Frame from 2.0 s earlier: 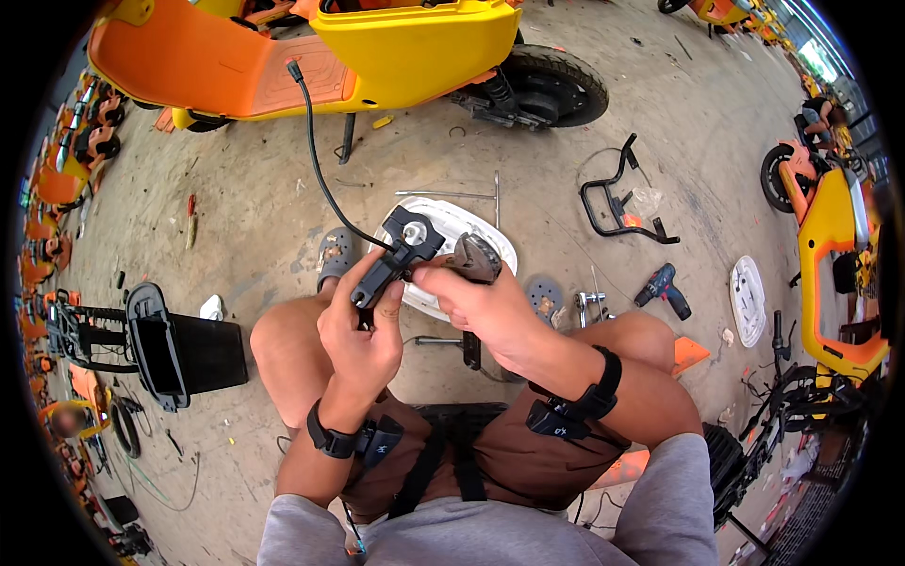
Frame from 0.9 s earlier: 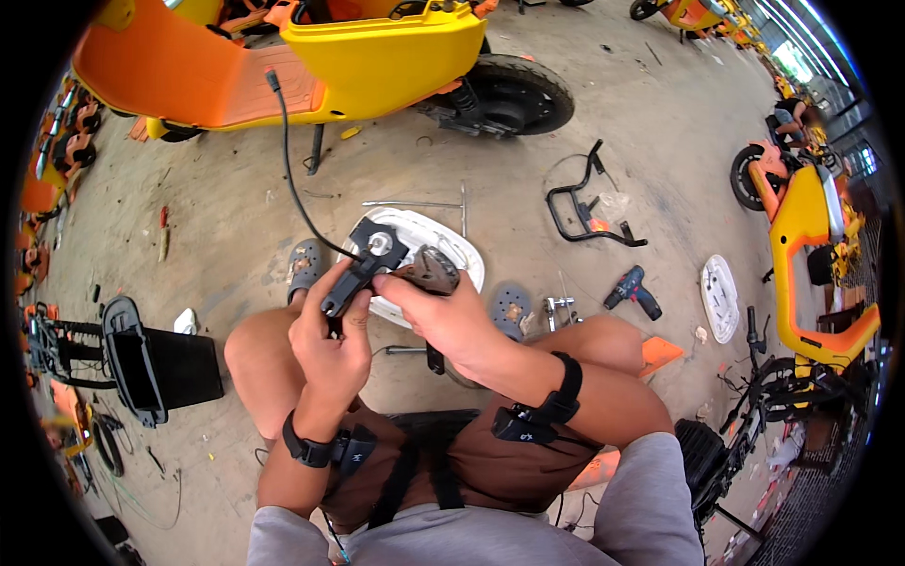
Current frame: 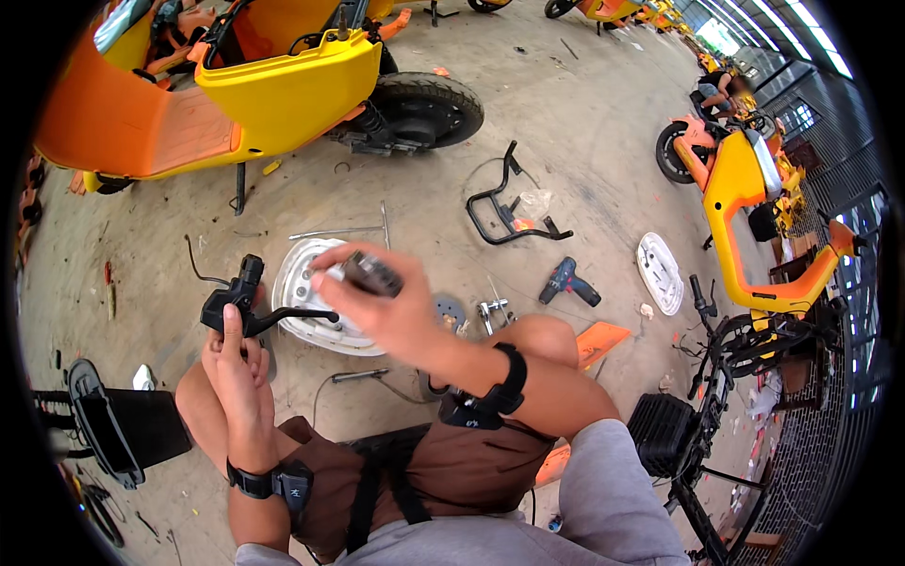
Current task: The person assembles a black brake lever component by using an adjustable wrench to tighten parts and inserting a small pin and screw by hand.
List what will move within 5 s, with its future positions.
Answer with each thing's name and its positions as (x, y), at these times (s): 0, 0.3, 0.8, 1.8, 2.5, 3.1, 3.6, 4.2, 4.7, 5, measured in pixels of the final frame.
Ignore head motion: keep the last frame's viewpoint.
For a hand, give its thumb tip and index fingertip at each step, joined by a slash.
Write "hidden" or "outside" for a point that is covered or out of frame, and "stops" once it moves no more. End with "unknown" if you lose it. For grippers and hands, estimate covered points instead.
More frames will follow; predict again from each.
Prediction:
black brake lever assembly with cable: (239, 303) (244, 301) (247, 305) (235, 301) (229, 304) (249, 320) (251, 312) (260, 310) (266, 303) (291, 305)
metal adjustable wrench: (372, 277) (445, 193) (481, 246) (467, 288) (454, 296) (413, 291) (459, 311) (468, 349) (469, 347) hidden
left hand: (224, 304)/(252, 300) (222, 303)/(236, 333) (226, 303)/(250, 303) (210, 304)/(236, 309) (238, 311)/(235, 324) (249, 331)/(249, 330) (249, 321)/(247, 329) (254, 314)/(254, 324) (256, 311)/(267, 312) (281, 311)/(285, 331)
right hand: (322, 279)/(323, 277) (389, 208)/(392, 211) (465, 256)/(473, 253) (466, 293)/(466, 283) (450, 299)/(450, 292) (411, 297)/(410, 285) (453, 319)/(465, 304) (477, 352)/(479, 340) (475, 347)/(481, 326) (466, 291)/(445, 287)

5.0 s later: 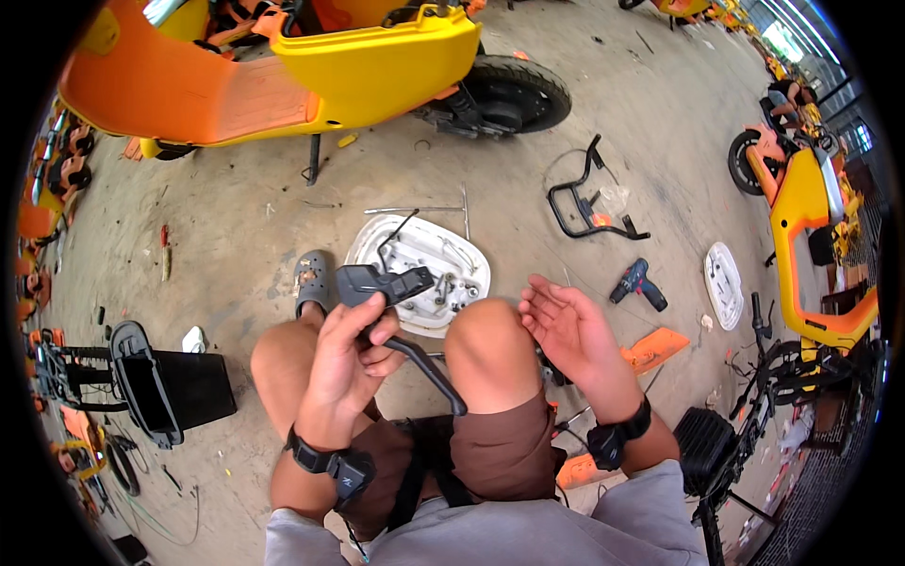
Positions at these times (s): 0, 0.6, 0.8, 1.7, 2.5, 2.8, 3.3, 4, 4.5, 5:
black brake lever assembly with cable: (380, 289) (372, 295) (362, 284) (377, 285) (369, 279) (376, 284) (364, 284) (367, 276) (373, 274) (380, 272)
left hand: (369, 294)/(372, 315) (329, 280)/(382, 282) (322, 276)/(382, 290) (330, 272)/(371, 333) (328, 266)/(352, 331) (330, 267)/(365, 328) (319, 269)/(371, 305) (330, 271)/(374, 286) (334, 271)/(391, 266) (344, 269)/(358, 299)
right hand: (555, 286)/(533, 279) (413, 277)/(375, 284) (406, 289)/(374, 291) (398, 302)/(389, 288) (392, 303)/(384, 294) (393, 304)/(388, 296) (406, 304)/(401, 297) (448, 269)/(442, 263) (438, 305)/(436, 298) (451, 293)/(441, 291)

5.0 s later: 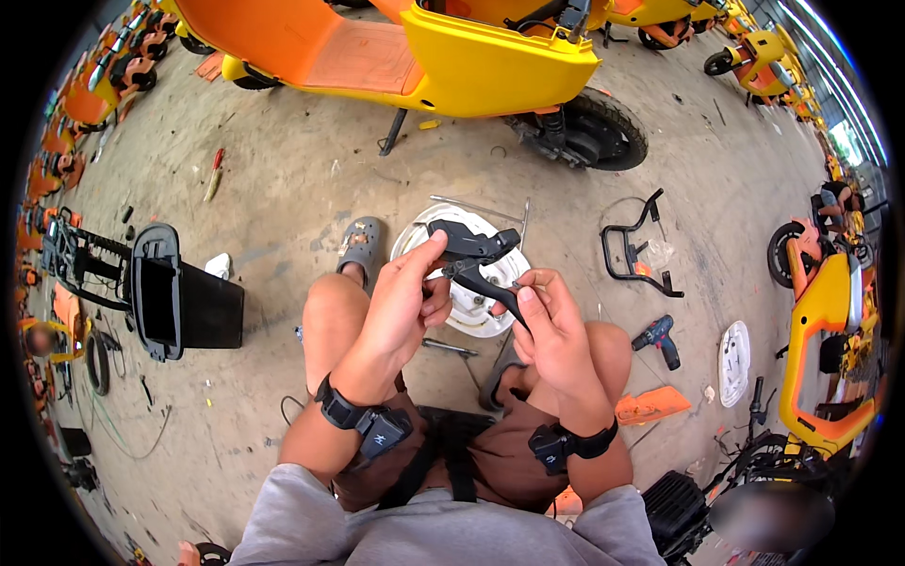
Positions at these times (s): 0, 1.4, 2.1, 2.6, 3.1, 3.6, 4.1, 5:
black brake lever assembly with cable: (470, 249) (468, 255) (472, 254) (482, 251) (487, 252) (485, 245) (484, 243) (467, 247)
small metal pin: (519, 286) (539, 290) (524, 297) (513, 301) (527, 297) (525, 287) (526, 281) (519, 282)
left hand: (439, 236)/(442, 267) (457, 268)/(449, 225) (460, 274)/(454, 224) (450, 243)/(461, 230) (460, 251)/(467, 238) (463, 258)/(463, 240) (462, 257)/(458, 232) (453, 265)/(434, 225)
right hand: (526, 288)/(516, 284) (537, 293)/(523, 287) (534, 292)/(524, 285) (523, 311)/(526, 299) (540, 304)/(541, 291) (533, 299)/(540, 285) (532, 296)/(535, 280) (524, 297)/(527, 281)

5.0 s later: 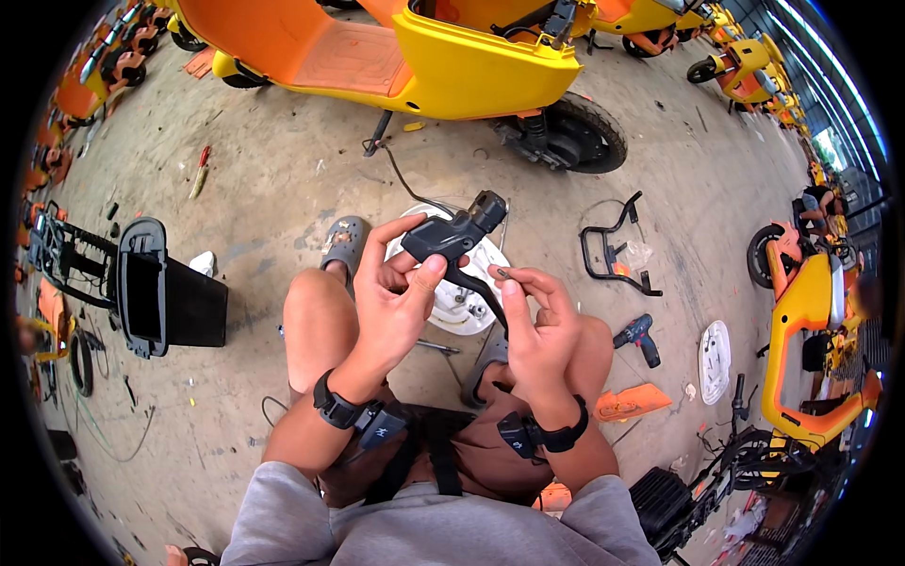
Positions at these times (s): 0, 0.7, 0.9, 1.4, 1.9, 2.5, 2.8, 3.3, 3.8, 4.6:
black brake lever assembly with cable: (452, 238) (469, 262) (472, 270) (474, 276) (451, 250) (454, 257) (453, 258) (455, 259) (457, 260) (449, 255)
left hand: (440, 254)/(422, 217) (448, 270)/(443, 240) (453, 280)/(445, 244) (453, 291)/(446, 244) (434, 261)/(425, 236) (444, 272)/(437, 239) (446, 274)/(438, 240) (446, 275)/(439, 242) (450, 275)/(442, 244) (450, 269)/(436, 238)
right hand: (506, 286)/(510, 272) (484, 288)/(489, 267) (480, 293)/(479, 279) (478, 298)/(475, 282) (465, 312)/(469, 291) (475, 309)/(483, 288) (475, 309)/(483, 289) (476, 310)/(482, 291) (478, 310)/(483, 290) (469, 308)/(477, 287)

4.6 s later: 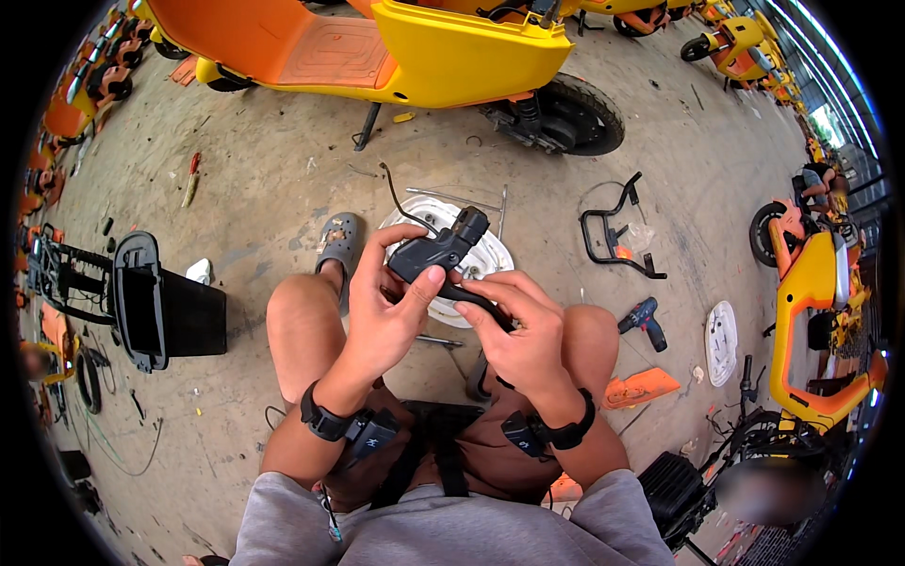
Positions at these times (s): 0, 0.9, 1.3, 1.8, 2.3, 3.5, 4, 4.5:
black brake lever assembly with cable: (440, 252) (440, 250) (432, 247) (439, 250) (420, 244) (422, 249) (414, 249) (413, 259)
small metal pin: hidden hidden hidden hidden hidden (507, 268) (613, 255) (552, 271)
left hand: (441, 267)/(424, 234) (443, 265)/(427, 234) (435, 258)/(422, 232) (445, 267)/(427, 238) (427, 255)/(410, 229) (428, 261)/(413, 235) (418, 264)/(399, 234) (415, 265)/(392, 242)
right hand: (465, 306)/(471, 283) (465, 305)/(470, 283) (460, 304)/(467, 279) (460, 307)/(466, 283) (472, 290)/(475, 262) (507, 274)/(497, 263) (606, 262)/(604, 252) (552, 276)/(552, 270)

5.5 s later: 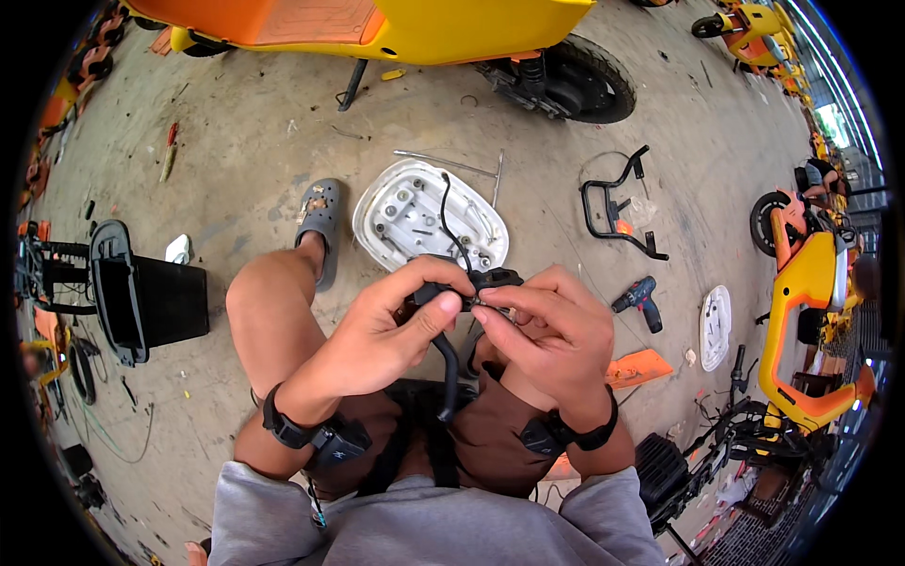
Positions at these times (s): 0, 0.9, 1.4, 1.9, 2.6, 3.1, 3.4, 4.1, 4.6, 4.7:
black brake lever assembly with cable: (452, 291) (452, 275) (450, 274) (450, 272) (446, 275) stops
small metal pin: (474, 300) (477, 288) hidden hidden hidden hidden hidden (448, 300) stops
left hand: (455, 296)/(465, 291) (453, 283)/(457, 279) (445, 282)/(451, 279) (441, 280)/(448, 276) (437, 283)/(446, 277) (433, 280)/(443, 275) (436, 284)/(446, 279) (442, 297)/(448, 287) stops
right hand: (481, 316)/(489, 290) (494, 301)/(503, 287) (551, 268)/(548, 260) (568, 262)/(559, 258) (543, 247)/(534, 273) (564, 238)/(539, 232) (492, 283)/(492, 264) (452, 315)/(464, 293) (455, 308)/(464, 292) (458, 308)/(466, 294)

